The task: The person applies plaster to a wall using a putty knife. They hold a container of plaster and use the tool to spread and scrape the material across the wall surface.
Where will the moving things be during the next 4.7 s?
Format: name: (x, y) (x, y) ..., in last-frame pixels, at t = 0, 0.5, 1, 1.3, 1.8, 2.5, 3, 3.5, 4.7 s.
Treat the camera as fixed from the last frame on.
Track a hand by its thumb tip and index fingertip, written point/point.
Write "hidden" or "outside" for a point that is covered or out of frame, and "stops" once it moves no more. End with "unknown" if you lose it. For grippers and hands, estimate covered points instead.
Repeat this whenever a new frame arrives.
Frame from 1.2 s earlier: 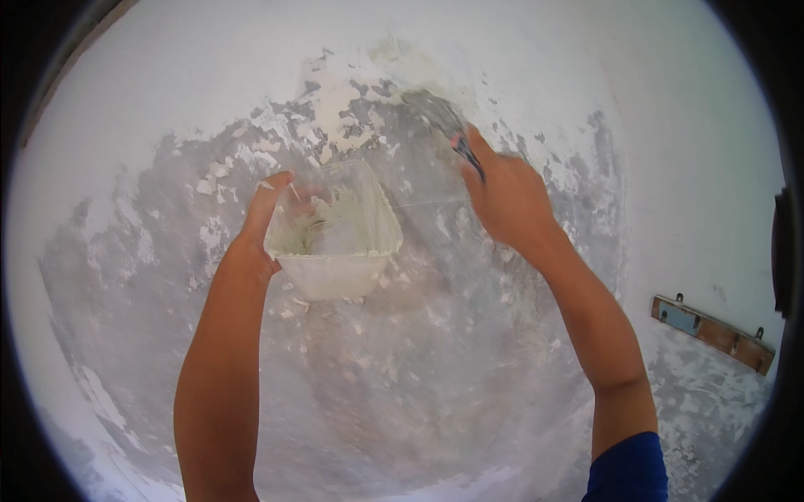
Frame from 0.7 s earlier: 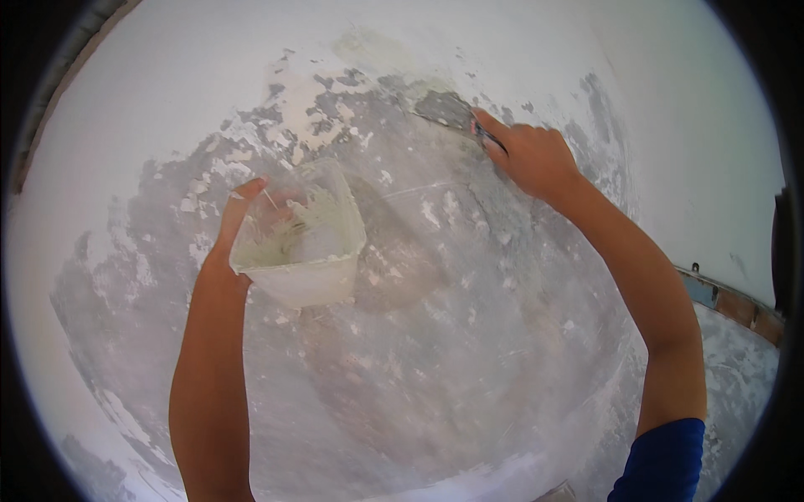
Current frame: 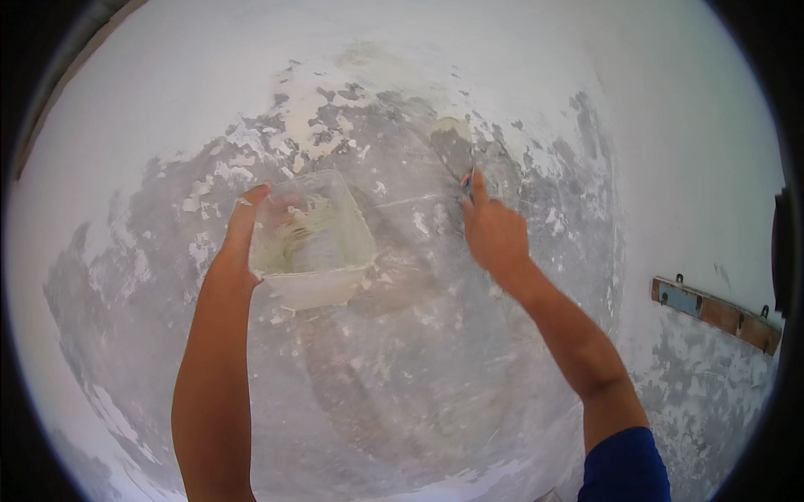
clear plastic plaster container: (312, 241) (306, 241) (300, 243) (304, 243) (303, 241) (316, 242) (308, 243) (315, 242) (312, 261)
putty knife: (460, 163) (469, 140) (454, 142) (477, 160) (504, 171) (472, 227) (444, 147) (504, 207) (453, 217)
left hand: (267, 183)/(301, 200) (265, 183)/(298, 200) (263, 183)/(297, 199) (265, 182)/(299, 199) (264, 184)/(298, 199) (266, 182)/(298, 198) (265, 185)/(295, 201) (268, 187)/(300, 203) (261, 212)/(296, 224)
right hand: (470, 207)/(483, 173) (485, 184)/(496, 150) (469, 178)/(479, 155) (506, 194)/(500, 160) (521, 205)/(520, 177) (479, 262)/(495, 228) (439, 189)/(459, 159) (519, 246)/(523, 208) (454, 268)/(470, 232)

